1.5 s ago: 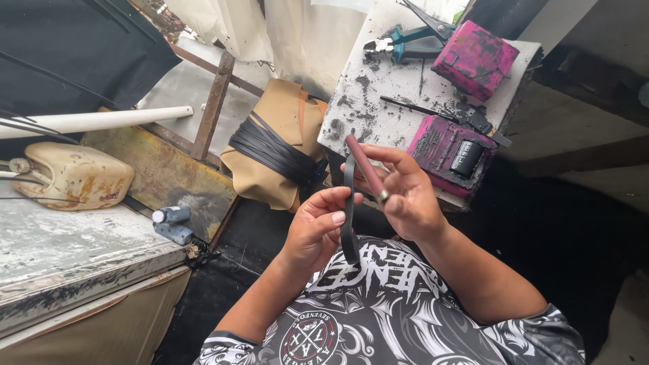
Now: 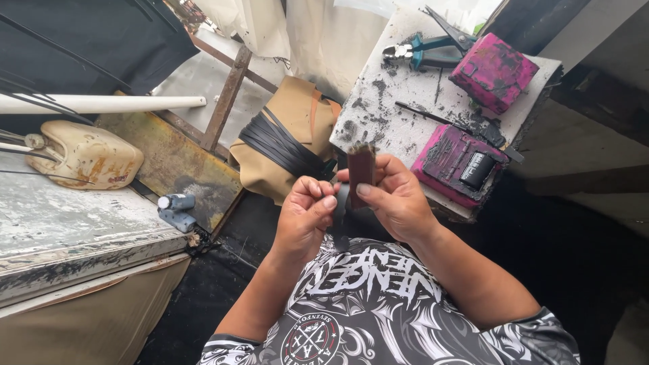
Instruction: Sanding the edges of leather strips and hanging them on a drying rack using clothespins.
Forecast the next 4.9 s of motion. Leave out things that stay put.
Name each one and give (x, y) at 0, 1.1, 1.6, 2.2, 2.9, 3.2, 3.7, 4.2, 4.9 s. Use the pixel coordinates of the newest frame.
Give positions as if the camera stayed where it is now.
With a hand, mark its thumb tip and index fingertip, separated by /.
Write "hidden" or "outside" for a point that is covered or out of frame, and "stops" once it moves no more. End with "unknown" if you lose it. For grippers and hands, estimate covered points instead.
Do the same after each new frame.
black leather strip: (340, 215) (319, 221) (334, 188) (319, 236) (323, 240) (337, 212) (343, 208) (334, 198) (338, 214)
reddish-brown sanding block: (361, 175) (357, 169) (325, 230) (339, 202) (340, 213) (378, 165) (395, 172) (386, 172) (365, 180)
left hand: (329, 197)/(316, 195) (317, 214)/(321, 177) (323, 219)/(327, 178) (327, 218)/(333, 180) (330, 225)/(337, 182) (330, 220)/(339, 180) (333, 234)/(341, 183) (329, 211)/(325, 173) (335, 215)/(346, 168)
right hand: (357, 188)/(358, 165) (356, 194)/(369, 152) (345, 236)/(342, 220) (354, 221)/(354, 205) (358, 224)/(357, 207) (379, 191)/(401, 153) (417, 184)/(362, 168) (402, 190)/(358, 167) (360, 222)/(361, 188)

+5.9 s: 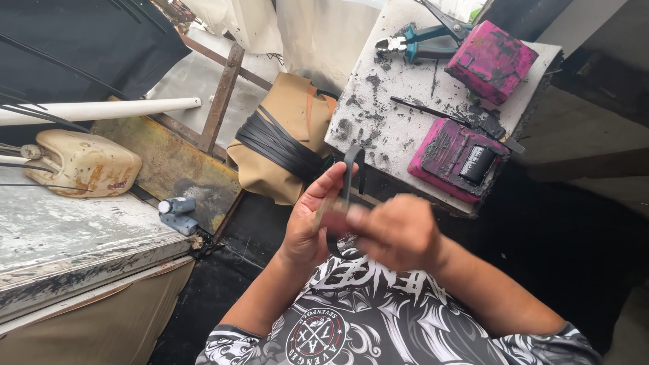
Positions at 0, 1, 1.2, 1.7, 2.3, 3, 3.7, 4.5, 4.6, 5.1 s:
black leather strip: (347, 188) (363, 204) (338, 209) (332, 244) (344, 211) (334, 206) (345, 210) (350, 155) (365, 158) (348, 140)
reddish-brown sanding block: (340, 217) (368, 104) (367, 114) (340, 221) (336, 235) (384, 180) (377, 187) (367, 191) (379, 169) (367, 198)
left hand: (338, 214)/(342, 167) (355, 239)/(352, 222) (331, 234)/(332, 192) (331, 219)/(335, 177) (340, 218)/(345, 175) (325, 189)/(327, 168) (339, 190)/(338, 186) (360, 200)/(350, 166) (367, 207)/(360, 172) (359, 199)/(351, 162)
right hand: (361, 235)/(353, 210) (362, 145)/(370, 105) (364, 148)/(371, 114) (353, 234)/(354, 206) (364, 237)/(357, 219) (402, 192)/(376, 178) (383, 212)/(376, 181) (368, 219)/(377, 184) (377, 204)/(386, 172) (368, 224)/(379, 196)

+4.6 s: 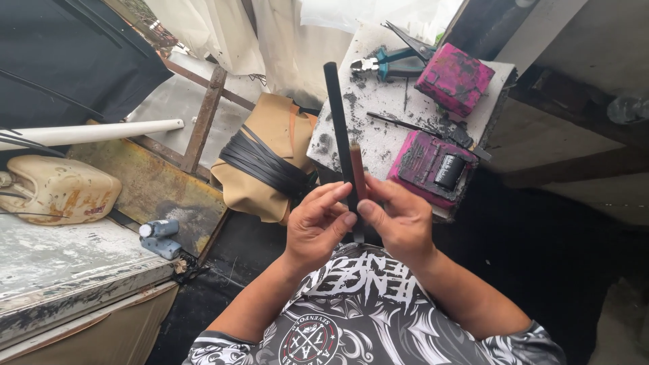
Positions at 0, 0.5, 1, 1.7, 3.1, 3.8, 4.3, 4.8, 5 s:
black leather strip: (346, 167) (329, 152) (334, 143) (324, 165) (332, 158) (328, 165) (279, 185) (304, 199) (311, 204)
reddish-brown sanding block: (359, 177) (350, 205) (354, 184) (348, 188) (351, 198) (350, 207) (341, 195) (361, 124) (356, 123)
left hand: (351, 214)/(342, 181) (342, 207)/(332, 172) (341, 204)/(331, 169) (331, 204)/(316, 161) (336, 199)/(326, 160) (338, 222)/(326, 173) (285, 213)/(269, 169) (301, 218)/(299, 184) (305, 217)/(310, 184)
right hand: (359, 211)/(366, 180) (351, 230)/(360, 202) (354, 224)/(362, 195) (353, 218)/(360, 187) (354, 230)/(360, 199) (351, 233)/(359, 202) (353, 220)/(350, 200) (377, 143)/(378, 124) (368, 140)/(361, 130)

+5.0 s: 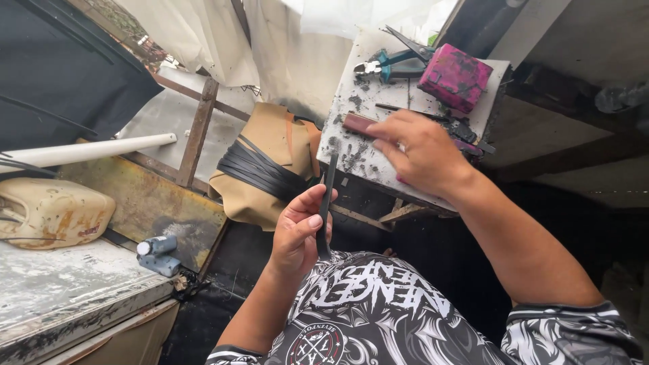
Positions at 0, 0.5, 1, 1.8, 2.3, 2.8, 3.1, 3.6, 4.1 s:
black leather strip: (324, 208) (389, 201) (431, 198) (402, 148) (402, 143) (411, 150) (441, 162) (483, 178) (498, 185)
reddish-brown sanding block: (365, 126) (385, 128) stops
left hand: (320, 221)/(322, 188) (379, 230)/(379, 192) (408, 207)/(420, 194) (357, 134)/(364, 127) (348, 125)/(354, 121) (363, 133)/(365, 132) (391, 141)/(392, 142) (431, 156)/(436, 157) (441, 161)/(444, 162)
right hand: (378, 141)/(370, 132) (410, 187)/(399, 168) (454, 201)/(442, 184) (457, 165)/(451, 165) (456, 161)/(451, 164) (469, 169)/(465, 171) (500, 180)/(494, 181) (543, 198)/(539, 200) (565, 207)/(563, 209)

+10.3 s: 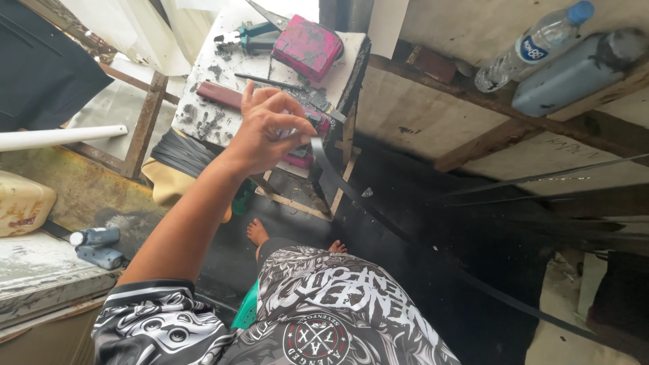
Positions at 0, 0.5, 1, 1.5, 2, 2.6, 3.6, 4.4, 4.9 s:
black leather strip: (406, 238) (424, 230) (493, 277) (497, 278) (519, 322) outside outside outside hidden
left hand: (312, 140)/(313, 135) (353, 122)/(355, 118) (504, 114)/(498, 120) outside outside outside outside unknown

